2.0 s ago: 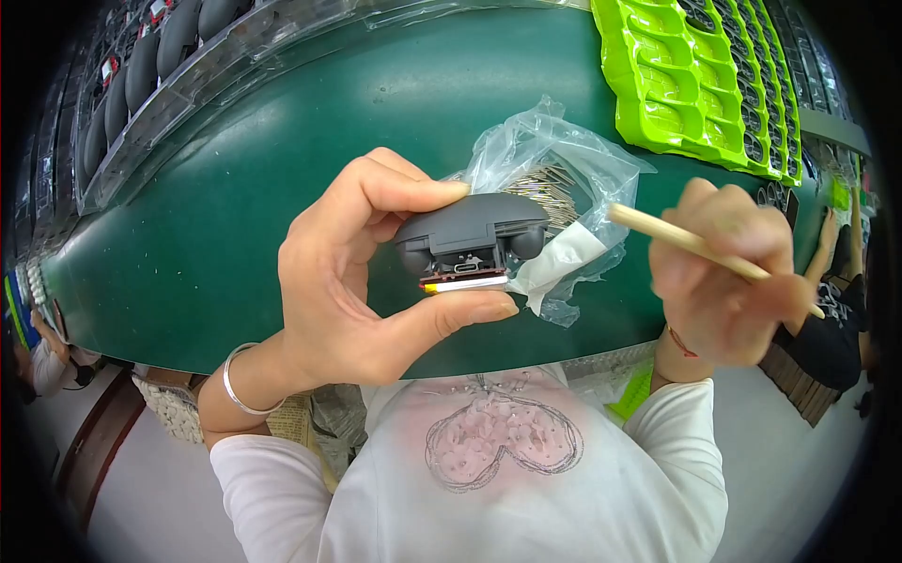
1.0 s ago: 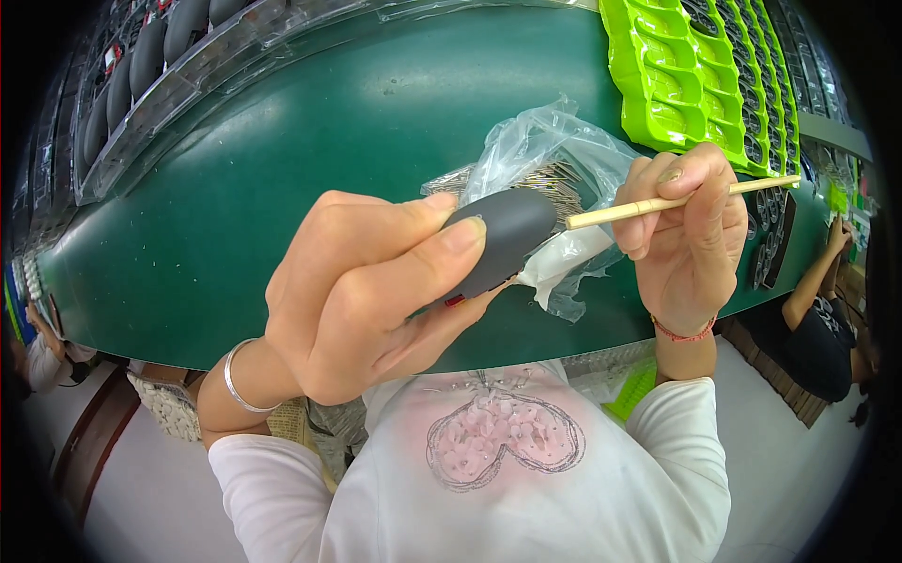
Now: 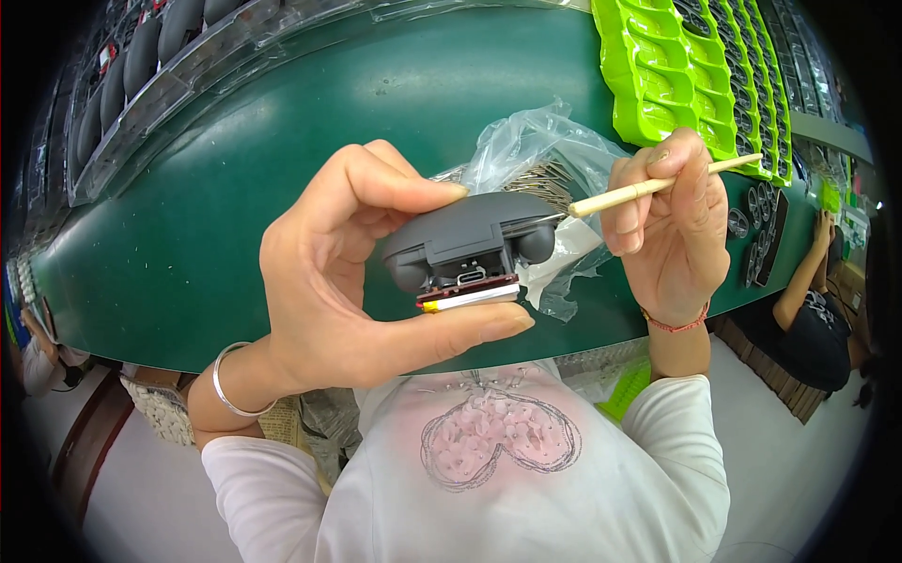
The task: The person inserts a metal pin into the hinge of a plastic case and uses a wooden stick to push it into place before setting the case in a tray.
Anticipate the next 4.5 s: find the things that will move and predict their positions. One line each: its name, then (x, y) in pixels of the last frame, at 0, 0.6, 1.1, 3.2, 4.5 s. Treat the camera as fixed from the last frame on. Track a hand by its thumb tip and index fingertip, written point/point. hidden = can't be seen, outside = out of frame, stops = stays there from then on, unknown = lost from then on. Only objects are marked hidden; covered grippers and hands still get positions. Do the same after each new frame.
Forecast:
wooden stick: (665, 183) (664, 184) (659, 187) (633, 181) (630, 206)
thin metal pin: (533, 222) (538, 222) (522, 213) (547, 222) (524, 246)
left hand: (495, 332)/(456, 201) (497, 327)/(455, 202) (486, 294)/(451, 193) (485, 306)/(444, 201) (489, 313)/(464, 211)
right hand: (708, 169)/(660, 172) (701, 170)/(654, 171) (674, 184)/(639, 180) (678, 153)/(628, 168) (666, 200)/(626, 203)

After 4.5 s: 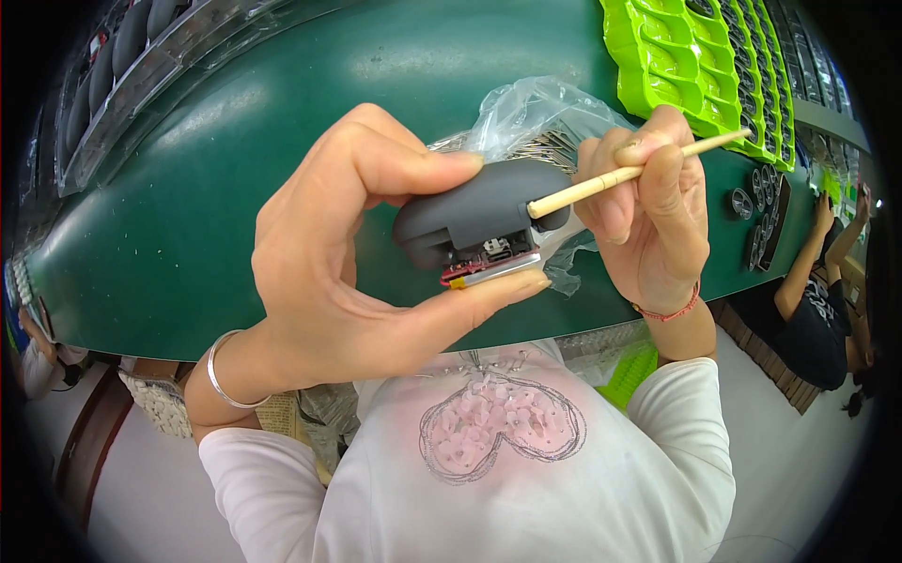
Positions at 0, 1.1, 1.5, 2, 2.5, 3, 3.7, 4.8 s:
wooden stick: (641, 169) (605, 240) (618, 230) (614, 224) (638, 218) (621, 230) (622, 229) (667, 195)
dark grey earbud case with lid: (481, 220) (488, 201) (500, 180) (502, 188) hidden hidden hidden outside
earbud case body with circuit board: hidden hidden hidden hidden outside outside outside (584, 119)
left hand: (491, 285)/(464, 169) (495, 251)/(490, 149) (478, 243)/(460, 142) (479, 221)/(488, 125) unknown
right hand: (678, 163)/(637, 166) (513, 261)/(510, 208) (529, 237)/(536, 210) (536, 231)/(544, 200) (571, 191)/(565, 148) (564, 195)/(559, 170) (569, 196)/(560, 168) (591, 162)/(581, 102)

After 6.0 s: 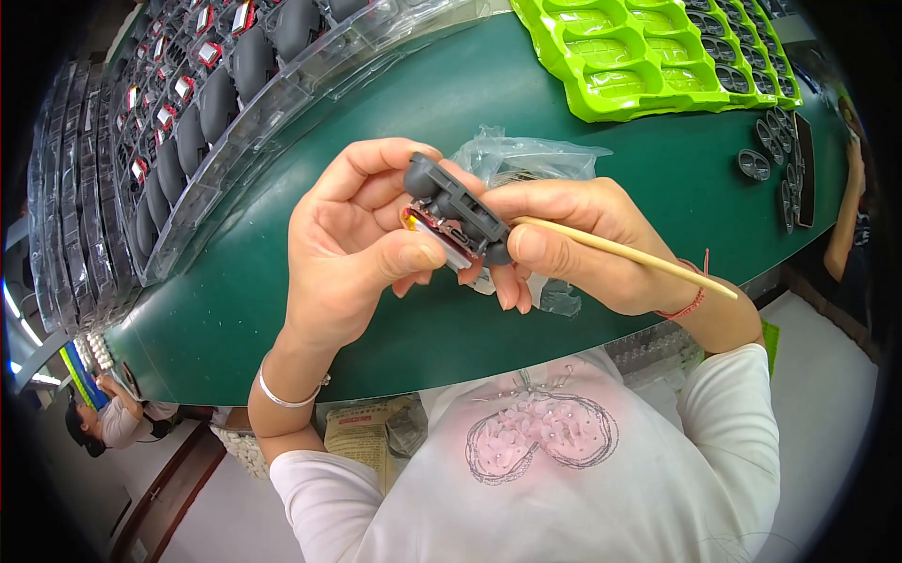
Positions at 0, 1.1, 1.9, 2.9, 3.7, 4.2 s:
wooden stick: (609, 246) (591, 215) (590, 209) (683, 2) (559, 189) (543, 171)
earbud case body with circuit board: (455, 214) (464, 227) (470, 227) (386, 216) (405, 228) (414, 246)
dark grey oval lid: hidden hidden hidden outside (469, 207) (480, 220)
left hand: (437, 242)/(421, 147) (453, 275)/(403, 219) (464, 270)/(433, 211) (385, 240)/(388, 183) (376, 244)/(413, 187) (375, 267)/(425, 201)
right hand: (513, 238)/(454, 230) (515, 248)/(473, 188) (524, 247)/(480, 184) outside (486, 231)/(456, 169) (507, 229)/(469, 163)

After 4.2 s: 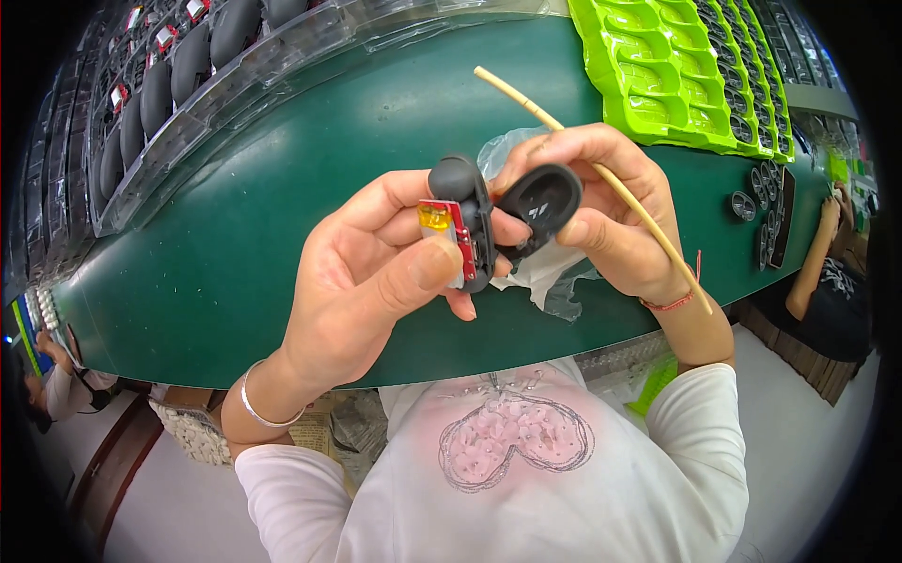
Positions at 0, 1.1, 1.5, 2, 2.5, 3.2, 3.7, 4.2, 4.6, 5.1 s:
wooden stick: (609, 176) (566, 188) (568, 189) (614, 202) (610, 213) (614, 223) (610, 228) (603, 232) (605, 246) (586, 254)
earbud case body with circuit board: (459, 225) (478, 251) (472, 253) (471, 225) (478, 232) (483, 236) (488, 242) (480, 256) (499, 276) (482, 271)
dark grey oval lid: (536, 210) (533, 213) (533, 219) (538, 214) (527, 217) (527, 213) (525, 221) (521, 231) (519, 249) (489, 232)
left hand: (443, 240)/(468, 179) (489, 330)/(473, 205) (473, 317)/(479, 206) (452, 241)/(470, 174) (458, 262)/(473, 184) (462, 279)/(474, 189) (478, 297)/(465, 200) (478, 320)/(455, 230) (502, 335)/(472, 210) (494, 369)/(454, 200)
right hand: (557, 225)/(535, 149) (567, 234)/(485, 153) (566, 248)/(490, 148) (561, 259)/(520, 135) (537, 270)/(514, 162) (535, 262)/(517, 165) (534, 265)/(514, 175) (533, 292)/(499, 193) (534, 307)/(495, 211) (516, 321)/(492, 208)

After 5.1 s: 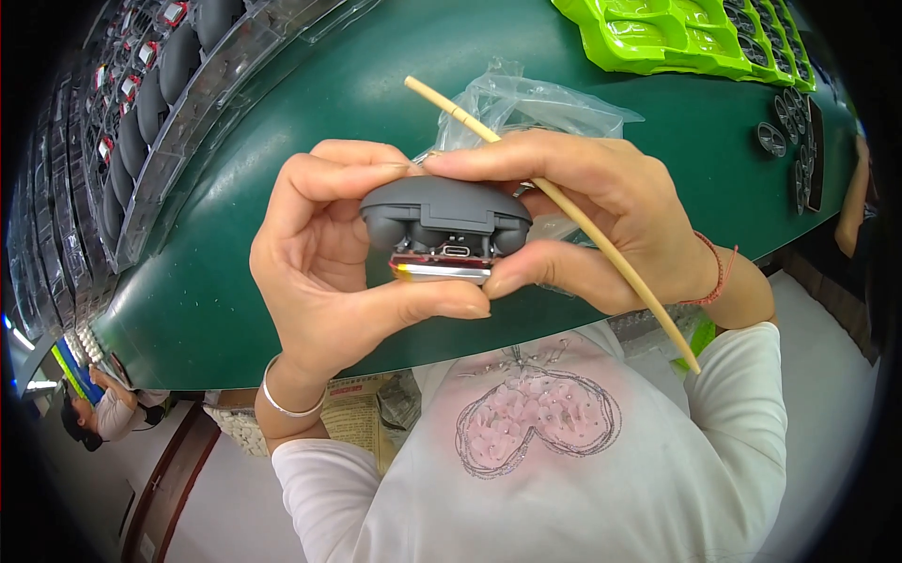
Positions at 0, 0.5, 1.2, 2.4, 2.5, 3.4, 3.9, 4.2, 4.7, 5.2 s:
wooden stick: (571, 208) (579, 194) (611, 163) (632, 186) (632, 186) (637, 187) (630, 187) (637, 107) (602, 74) (590, 85)
earbud case body with circuit board: (444, 245) (430, 239) (389, 189) (446, 246) (445, 247) (454, 254) (434, 232) (414, 236) (386, 235) (392, 234)
dark grey oval lid: (447, 200) (429, 201) (387, 152) (447, 202) (446, 204) (455, 211) (427, 189) (407, 190) (374, 185) (378, 184)
thin metal pin: hidden hidden hidden (496, 208) (494, 209) (502, 218) (482, 188) (464, 186) (435, 173) (469, 164)
left hand: (475, 353)/(401, 173) (465, 292)/(398, 170) (418, 228)/(364, 142) (483, 311)/(425, 189) (483, 311)/(425, 190) (485, 323)/(437, 199) (487, 299)/(404, 176) (468, 296)/(377, 171) (444, 297)/(347, 174) (454, 301)/(355, 170)
right hand: (497, 297)/(446, 172) (508, 243)/(478, 159) (540, 169)/(519, 142) (519, 233)/(536, 188) (518, 235)/(540, 191) (521, 245)/(545, 197) (540, 213)/(505, 142) (715, 95)/(553, 36) (642, 32)/(579, 47) (650, 39)/(571, 55)

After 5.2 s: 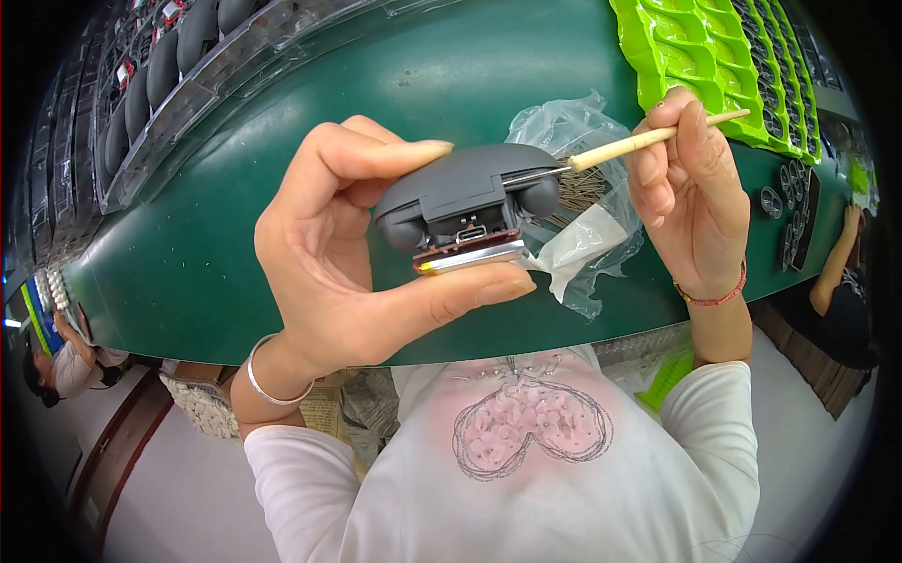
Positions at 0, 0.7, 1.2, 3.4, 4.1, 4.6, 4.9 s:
wooden stick: (660, 135) (657, 132) hidden (667, 169) (662, 131) (618, 244) (622, 247)
earbud case body with circuit board: (468, 225) (464, 220) (469, 223) (487, 238) (493, 230) (513, 224) (514, 228)
dark grey oval lid: (465, 173) (463, 170) (467, 174) (484, 196) (496, 187) (507, 187) (506, 190)
left hand: (514, 301)/(442, 152) (513, 293)/(438, 150) (513, 293)/(444, 155) (525, 289)/(471, 177) (537, 305)/(448, 158) (520, 257)/(481, 163) (518, 262)/(483, 171)

